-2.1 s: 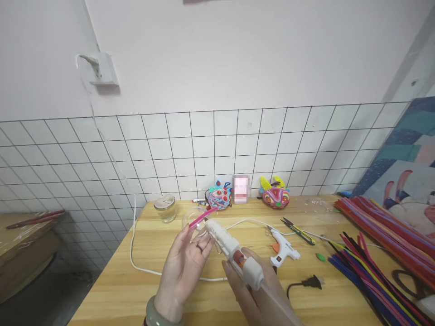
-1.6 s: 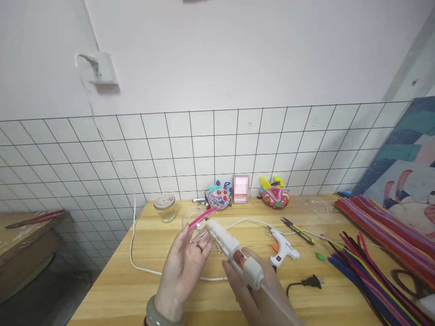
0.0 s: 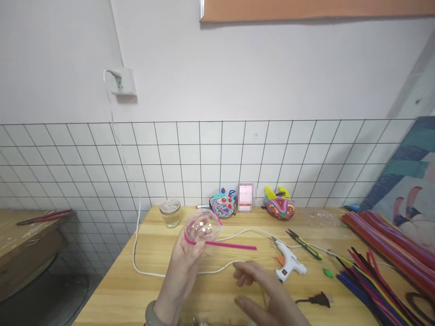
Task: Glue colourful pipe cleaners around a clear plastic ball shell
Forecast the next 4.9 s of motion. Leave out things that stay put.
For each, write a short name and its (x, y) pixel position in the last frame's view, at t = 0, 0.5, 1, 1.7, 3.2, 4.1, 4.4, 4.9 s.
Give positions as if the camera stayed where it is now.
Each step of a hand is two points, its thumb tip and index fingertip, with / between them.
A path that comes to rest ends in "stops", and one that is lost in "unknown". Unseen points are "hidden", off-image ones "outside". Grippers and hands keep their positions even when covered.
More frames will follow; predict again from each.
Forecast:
clear plastic ball shell with pink pipe cleaner: (203, 230) (219, 236) (228, 242) (230, 243) (232, 250) (230, 243) (237, 239) (237, 240)
left hand: (205, 236)/(201, 214) (224, 247)/(196, 216) (231, 254)/(206, 220) (234, 254)/(205, 223) (239, 260)/(204, 228) (239, 250)/(206, 226) (244, 257)/(213, 227) (215, 238)/(218, 246)
right hand: (240, 295)/(233, 266) (250, 259)/(246, 258) (252, 249)/(251, 255) (252, 247)/(256, 256) (257, 249)/(252, 243) (250, 238)/(242, 232) (253, 234)/(246, 227) (247, 235)/(239, 237)

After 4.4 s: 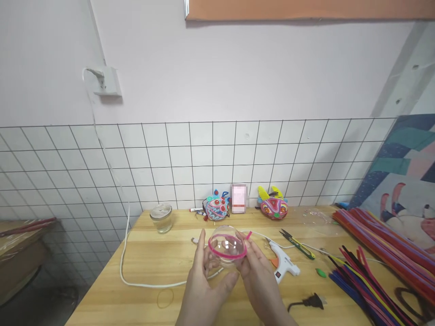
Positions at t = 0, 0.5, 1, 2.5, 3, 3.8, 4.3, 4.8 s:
clear plastic ball shell with pink pipe cleaner: (228, 245) (228, 245) (216, 254) (207, 256) (209, 257) (209, 261) (209, 257) (205, 260)
left hand: (233, 266)/(203, 233) (204, 245)/(208, 253) (221, 255)/(197, 233) (210, 252)/(190, 225) (212, 257)/(192, 224) (196, 248)/(198, 229) (215, 271)/(196, 227) (185, 261)/(195, 227)
right hand: (244, 239)/(237, 232) (238, 240)/(231, 242) (231, 247)/(227, 243) (229, 263)/(219, 244) (232, 262)/(218, 243) (231, 260)/(219, 243) (231, 257)/(216, 244) (230, 261)/(224, 257)

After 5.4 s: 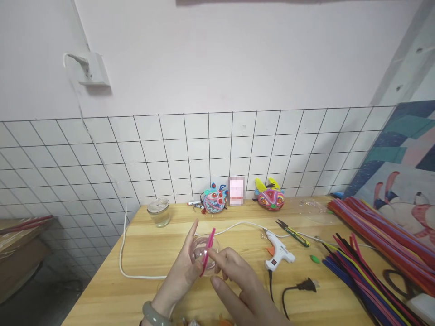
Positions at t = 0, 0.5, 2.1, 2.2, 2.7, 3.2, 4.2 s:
clear plastic ball shell with pink pipe cleaner: (205, 254) (207, 253) (198, 247) (196, 246) (197, 247) (193, 244) (186, 243)
left hand: (198, 260)/(196, 220) (209, 266)/(197, 220) (211, 271)/(189, 216) (210, 270)/(186, 215) (213, 275)/(188, 216) (207, 266)/(182, 214) (197, 252)/(176, 213)
right hand: (216, 280)/(202, 255) (212, 269)/(208, 288) (210, 276)/(218, 289) (214, 275)/(221, 290) (208, 277)/(214, 288) (215, 264)/(217, 269) (212, 273)/(216, 273)

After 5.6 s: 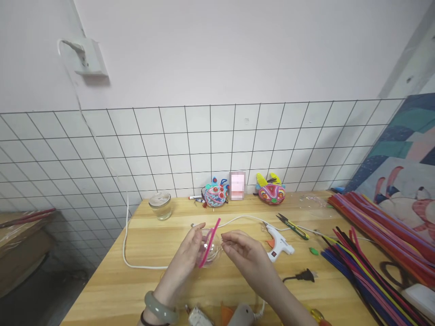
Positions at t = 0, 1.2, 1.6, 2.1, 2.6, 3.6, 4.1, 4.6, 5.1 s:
clear plastic ball shell with pink pipe cleaner: (207, 247) (203, 241) (209, 242) (212, 242) (216, 242) (218, 240) (213, 238) (211, 240) (187, 231)
left hand: (200, 226)/(206, 224) (218, 252)/(200, 216) (225, 254)/(209, 216) (228, 255)/(210, 217) (224, 262)/(215, 219) (222, 256)/(195, 216) (216, 250)/(203, 215) (214, 248)/(206, 217) (191, 229)/(183, 210)
right hand: (223, 245)/(218, 240) (218, 249)/(209, 230) (221, 245)/(218, 226) (226, 249)/(218, 225) (228, 245)/(223, 228) (237, 229)/(228, 222) (229, 239)/(218, 224) (224, 243)/(215, 225) (227, 243)/(224, 228)

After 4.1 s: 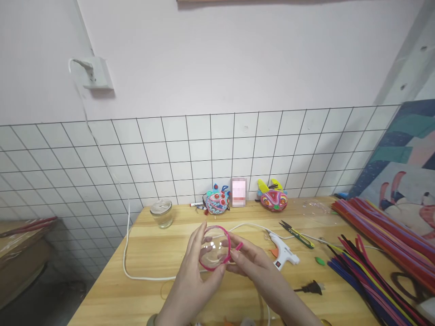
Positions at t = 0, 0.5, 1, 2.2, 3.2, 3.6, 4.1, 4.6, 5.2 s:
clear plastic ball shell with pink pipe cleaner: (215, 248) (213, 250) (188, 240) (195, 242) (204, 244) (207, 245) (190, 239) (189, 240) (181, 237)
black and yellow snips: (298, 235) (298, 235) (298, 235) (298, 228) (242, 263) (245, 264) (248, 262) (242, 268) (235, 277)
left hand: (218, 260)/(205, 223) (216, 258)/(208, 225) (193, 239)/(184, 218) (190, 232)/(195, 224) (212, 251)/(197, 224) (212, 253)/(200, 225) (198, 240)/(184, 220) (195, 239)/(183, 220) (184, 232)/(174, 218)
right hand: (231, 249)/(219, 233) (226, 253)/(216, 234) (230, 252)/(226, 236) (294, 231)/(295, 230) (239, 266)/(233, 267) (241, 266)/(235, 265) (241, 267)/(238, 265) (239, 276)/(234, 271) (229, 264)/(229, 262)

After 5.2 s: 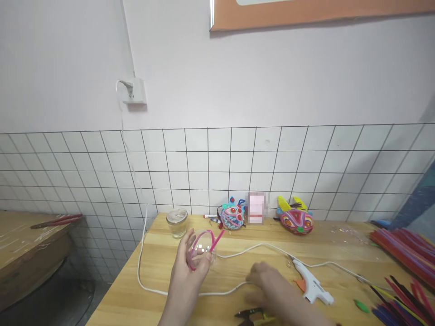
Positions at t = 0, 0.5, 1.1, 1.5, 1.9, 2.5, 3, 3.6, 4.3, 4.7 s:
clear plastic ball shell with pink pipe cleaner: (201, 252) (195, 246) (194, 246) (194, 246) (194, 247) (193, 246) (192, 246) (192, 247) (192, 246) (187, 247)
blue and red pipe cleaner ornament: (232, 215) (230, 215) (224, 217) (226, 220) (226, 220) (227, 222) (228, 220) (227, 218) stops
left hand: (206, 247)/(193, 230) (199, 240)/(187, 229) (199, 241)/(187, 230) (200, 241)/(188, 230) (200, 241)/(188, 229) (198, 241)/(187, 230) (197, 240)/(185, 230) (198, 242)/(185, 230) (197, 242)/(186, 231) (193, 240)/(182, 231)
right hand: (249, 289)/(248, 287) (234, 206)/(235, 207) (230, 213)/(231, 215) (232, 221)/(232, 220) (231, 222)/(232, 216) (232, 216)/(232, 218) (228, 205)/(229, 207) (225, 204)/(226, 205) (225, 200)/(225, 199) (229, 200)/(229, 196)

